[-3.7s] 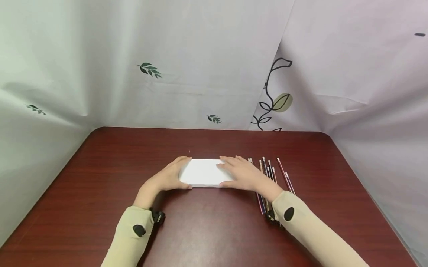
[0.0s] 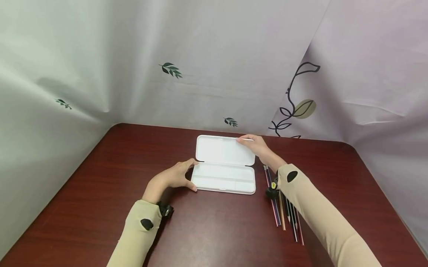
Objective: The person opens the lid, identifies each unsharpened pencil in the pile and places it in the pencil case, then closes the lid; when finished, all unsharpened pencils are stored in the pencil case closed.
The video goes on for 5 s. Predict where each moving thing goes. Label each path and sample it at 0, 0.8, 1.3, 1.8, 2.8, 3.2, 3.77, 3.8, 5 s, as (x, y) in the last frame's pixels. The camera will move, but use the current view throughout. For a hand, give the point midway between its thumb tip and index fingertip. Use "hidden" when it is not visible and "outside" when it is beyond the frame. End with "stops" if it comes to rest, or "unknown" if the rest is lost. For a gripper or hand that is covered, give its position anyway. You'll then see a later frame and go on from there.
red unsharpened pencil: (270, 193) (270, 193) (269, 195) (267, 195) (249, 151) (243, 151) (234, 160) (233, 160) hidden
right hand: (235, 141) (264, 167) (268, 188) (263, 187) (247, 150) (239, 149) (232, 163) (231, 165) (231, 177)

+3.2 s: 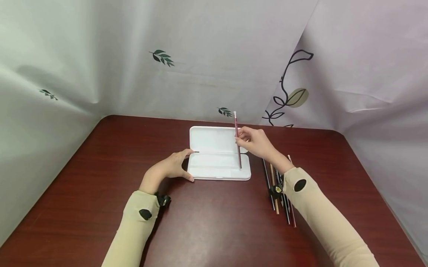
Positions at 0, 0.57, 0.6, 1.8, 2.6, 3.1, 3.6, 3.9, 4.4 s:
red unsharpened pencil: (237, 140) (229, 149) (227, 149) hidden hidden hidden hidden hidden hidden
blue unsharpened pencil: (268, 182) (268, 182) (268, 182) (268, 182) (268, 182) (267, 182) (264, 179) (262, 164) (250, 136)
right hand: (234, 138) (227, 153) (226, 154) (226, 166) (264, 170) (261, 172) (259, 173) (256, 155) (248, 132)

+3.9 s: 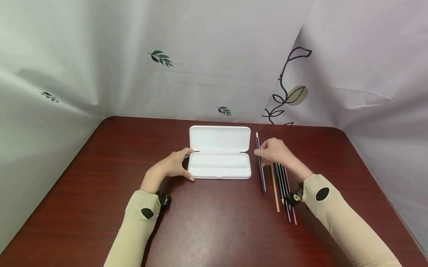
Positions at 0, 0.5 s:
blue unsharpened pencil: (261, 162) (248, 134)
right hand: (256, 154) (247, 130)

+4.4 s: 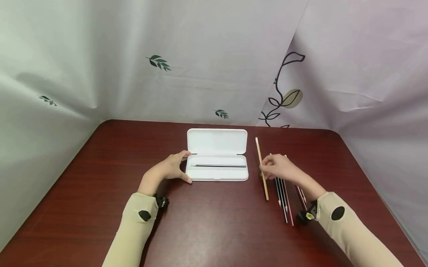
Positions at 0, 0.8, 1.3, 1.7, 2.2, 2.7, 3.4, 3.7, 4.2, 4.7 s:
yellow unsharpened pencil: (262, 169) (234, 138) (223, 150) (218, 160) (219, 163) stops
right hand: (259, 170) (233, 141) (224, 155) (220, 163) (223, 164) (242, 164) (276, 174) (277, 177) (274, 178) (273, 177)

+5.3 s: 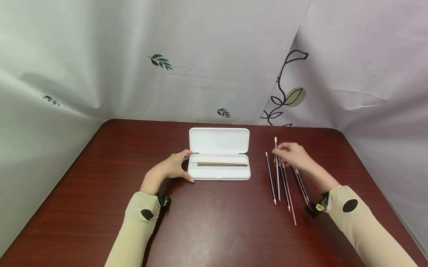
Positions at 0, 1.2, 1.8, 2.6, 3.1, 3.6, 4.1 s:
black unsharpened pencil: (278, 168) (224, 154) (220, 161) stops
right hand: (273, 153) (226, 157) (222, 162) (232, 160) (264, 166) (289, 178) (287, 186)

